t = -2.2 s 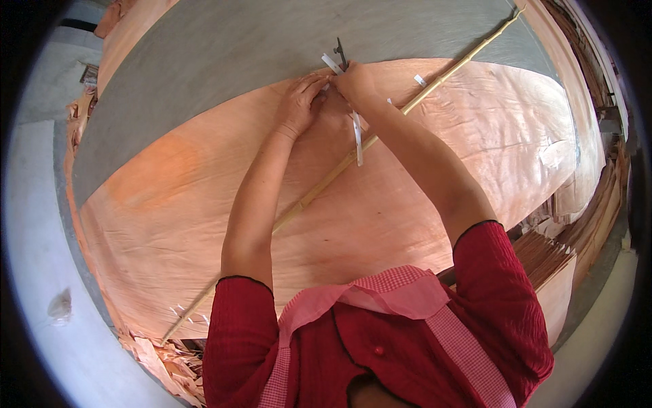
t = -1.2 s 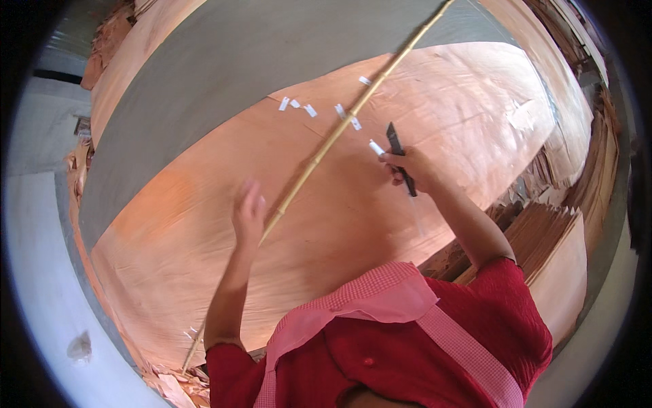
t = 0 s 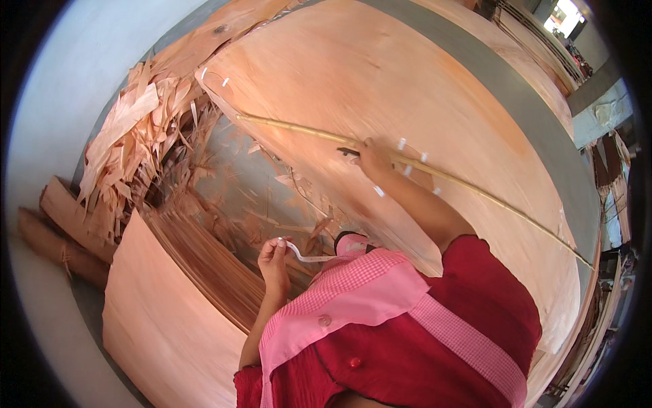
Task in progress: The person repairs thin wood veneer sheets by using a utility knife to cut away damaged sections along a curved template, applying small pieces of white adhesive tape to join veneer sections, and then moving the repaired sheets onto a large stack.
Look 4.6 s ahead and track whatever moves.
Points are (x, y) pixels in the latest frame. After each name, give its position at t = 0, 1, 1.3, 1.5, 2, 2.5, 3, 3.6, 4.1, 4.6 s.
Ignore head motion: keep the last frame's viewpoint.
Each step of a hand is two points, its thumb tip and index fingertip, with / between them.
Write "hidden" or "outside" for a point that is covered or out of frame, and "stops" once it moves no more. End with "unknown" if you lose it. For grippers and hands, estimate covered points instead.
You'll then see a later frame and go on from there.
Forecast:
black utility knife: (351, 153) (247, 91) (306, 106) (336, 116) (345, 70) (362, 88) (230, 83) (244, 83) (240, 80) (307, 44)
long bamboo stick: (418, 165) (326, 50) (377, 77) (403, 83) (406, 81) (406, 81) (406, 81) (406, 81) (406, 81) (408, 90)
white tape strip: (303, 256) (225, 80) (288, 83) (319, 93) (326, 84) (342, 76) (213, 67) (205, 44) (261, 25) (259, 25)
left hand: (279, 241)/(284, 240) (231, 82)/(235, 82) (289, 80)/(298, 69) (306, 64)/(317, 54) (326, 81)/(334, 67) (327, 85)/(336, 76) (226, 73)/(234, 76) (216, 43)/(222, 43) (282, 30)/(283, 32) (303, 9)/(311, 4)
right hand: (359, 160)/(361, 153) (238, 91)/(241, 87) (301, 98)/(300, 103) (328, 109)/(328, 114) (336, 73)/(335, 80) (367, 92)/(371, 97) (224, 81)/(227, 83) (248, 85)/(255, 76) (241, 83)/(250, 75) (299, 44)/(301, 51)

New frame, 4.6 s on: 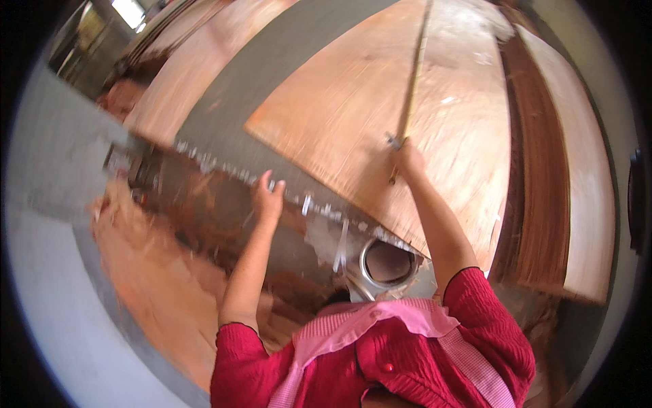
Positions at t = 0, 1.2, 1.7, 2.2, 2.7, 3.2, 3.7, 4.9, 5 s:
black utility knife: (394, 143) (460, 171) (425, 201) (390, 181) (427, 204) (575, 313) (613, 297) (615, 279) (612, 280)
long bamboo stick: (419, 56) (359, 206) (309, 195) (321, 179) (368, 215) (513, 315) (575, 302) (596, 300) (594, 300)
patched wood veneer sheet: (418, 82) (433, 87) (437, 103) (448, 98) (460, 112) (538, 167) (580, 172) (597, 191) (595, 192)
left hand: (284, 183)/(269, 172) (367, 243)/(362, 219) (333, 214)/(316, 187) (352, 177)/(346, 168) (444, 159)/(444, 169) (589, 265)/(588, 257) (619, 260)/(617, 247) (614, 259)/(612, 253) (595, 262)/(593, 260)
right hand: (396, 153)/(407, 148) (447, 167)/(444, 171) (423, 212)/(421, 213) (387, 186)/(396, 171) (423, 210)/(447, 191) (572, 313)/(580, 290) (614, 294)/(615, 286) (614, 280)/(617, 273) (610, 281)/(613, 274)

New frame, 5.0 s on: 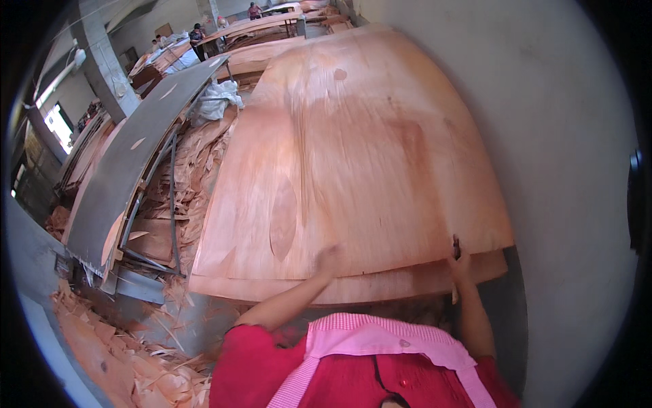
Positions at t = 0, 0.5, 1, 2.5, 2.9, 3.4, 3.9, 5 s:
black utility knife: (456, 248) (451, 254) (454, 274) (469, 273) (473, 275) (461, 278) (461, 278) (531, 309)
long bamboo stick: (454, 295) hidden hidden (455, 296) (459, 295) (448, 298) (446, 299) (494, 179)
patched wood veneer sheet: (346, 148) (336, 157) (351, 166) (355, 214) (345, 204) (347, 174) (348, 174) (116, 190)
left hand: (337, 248)/(338, 246) (246, 277)/(250, 278) (245, 276)/(249, 277) (253, 293)/(255, 295) (258, 293)/(259, 295) (252, 291)/(256, 293) (253, 294)/(256, 295) (332, 277)/(323, 259)
right hand: (448, 254)/(454, 236) (447, 257)/(452, 243) (449, 273)/(456, 262) (457, 280)/(459, 276) (462, 280)/(463, 275) (453, 283)/(455, 278) (451, 283)/(454, 279) (525, 307)/(530, 304)

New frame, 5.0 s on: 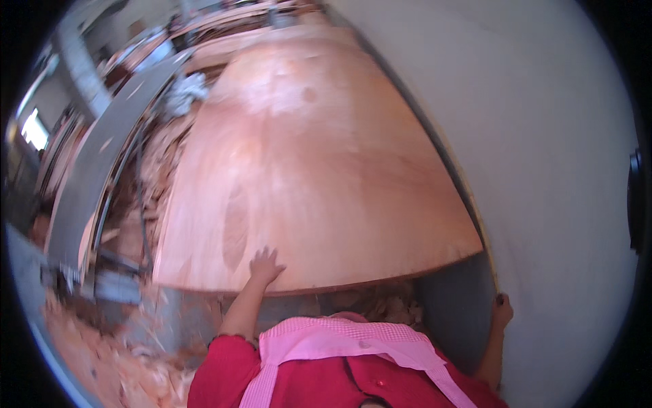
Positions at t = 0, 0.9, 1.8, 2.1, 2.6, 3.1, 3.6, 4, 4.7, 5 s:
black utility knife: (500, 299) (179, 244) (93, 250) (101, 228) (54, 263) (48, 254) (41, 243) (48, 243) (53, 248) (47, 240)
long bamboo stick: (453, 163) (148, 155) (58, 247) (51, 246) (49, 235) (44, 222) (41, 218) (49, 220) stops
wrinkled wood veneer sheet: hidden hidden hidden (65, 207) (65, 207) (65, 207) (65, 207) (65, 207) (73, 230) (71, 229)
left hand: (284, 267)/(275, 249) (153, 338)/(151, 331) (70, 302)/(73, 302) (59, 302)/(64, 304) (49, 300)/(52, 303) (42, 281)/(44, 281) (39, 265)/(40, 264) (42, 254)/(43, 254) (47, 251)/(48, 254) (43, 242)/(44, 242)
right hand: (493, 297)/(499, 294) (171, 235)/(174, 242) (94, 251)/(92, 246) (101, 234)/(104, 228) (51, 257)/(54, 259) (47, 250)/(48, 251) (40, 240)/(41, 241) (46, 241)/(48, 240) (52, 250)/(55, 248) (47, 243)/(48, 241)

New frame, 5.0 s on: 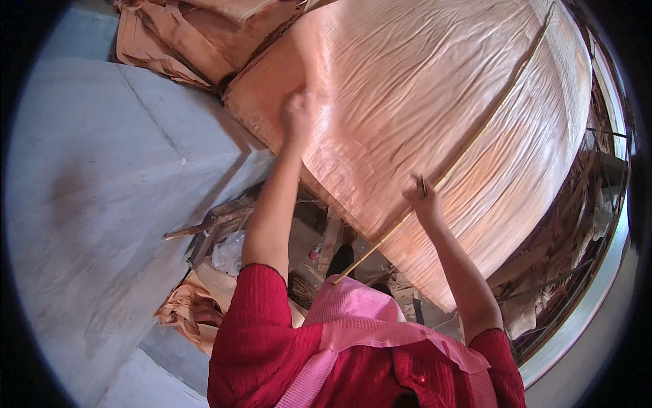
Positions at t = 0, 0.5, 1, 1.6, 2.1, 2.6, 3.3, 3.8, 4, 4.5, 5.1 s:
black utility knife: (423, 188) (478, 240) (433, 280) (428, 278) (430, 288) (447, 290) (456, 300) (477, 318) (495, 310) (396, 201) (375, 237)
long bamboo stick: (481, 133) (379, 237) (372, 247) (365, 248) (313, 196) (339, 254) (291, 227) (456, 21) (491, 103) (377, 265) (420, 267)
wrinkled wood veneer sheet: (438, 117) (418, 106) (461, 117) (491, 106) (479, 110) (465, 139) (480, 136) (494, 118) (486, 98) (501, 124) (488, 93)
left hand: (311, 99)/(312, 97) (368, 257)/(350, 240) (367, 263)/(360, 255) (368, 252)/(356, 234) (322, 204)/(311, 189) (311, 273)/(305, 278) (260, 254)/(253, 262) (220, 210)/(211, 210) (294, 258)/(286, 259) (371, 288)/(374, 279) (407, 281)/(406, 273)
right hand: (405, 192)/(413, 176) (486, 219)/(484, 222) (443, 267)/(439, 271) (425, 272)/(422, 271) (428, 285)/(432, 285) (444, 288)/(444, 292) (456, 298)/(455, 299) (479, 311)/(476, 311) (493, 308)/(498, 301) (391, 195)/(391, 192) (381, 243)/(388, 229)

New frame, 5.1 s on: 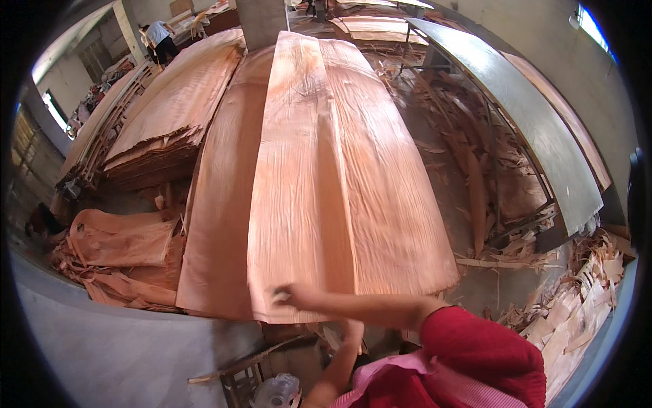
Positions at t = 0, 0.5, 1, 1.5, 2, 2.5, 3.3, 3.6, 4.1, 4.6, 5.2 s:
black utility knife: (280, 296) (383, 212) (497, 165) (567, 142) (600, 147) (607, 162) (608, 206) (609, 215) (605, 216) (601, 226) (606, 222)
long bamboo stick: (365, 295) (382, 260) (510, 217) (574, 180) (603, 170) (619, 177) (624, 181) (624, 192) (609, 221) (594, 242) (574, 264)
wrinkled wood veneer sheet: (311, 168) (342, 154) (496, 146) (576, 135) (604, 142) (607, 153) (621, 164) (620, 168) (609, 168) (596, 172) (588, 170)
left hand: (360, 307)/(355, 304) (398, 284)/(393, 286) (530, 238)/(527, 239) (586, 201)/(585, 201) (611, 187)/(609, 186) (619, 188)/(617, 187) (625, 168)/(625, 170) (623, 175)/(623, 179) (606, 195)/(606, 183) (589, 228)/(589, 213) (574, 245)/(570, 242)
right hand: (283, 295)/(285, 287) (368, 218)/(368, 222) (489, 174)/(488, 182) (566, 144)/(561, 148) (599, 146)/(595, 147) (609, 161)/(600, 159) (608, 203)/(608, 201) (610, 210)/(610, 206) (605, 211)/(606, 206) (601, 222)/(601, 217) (604, 222)/(603, 219)

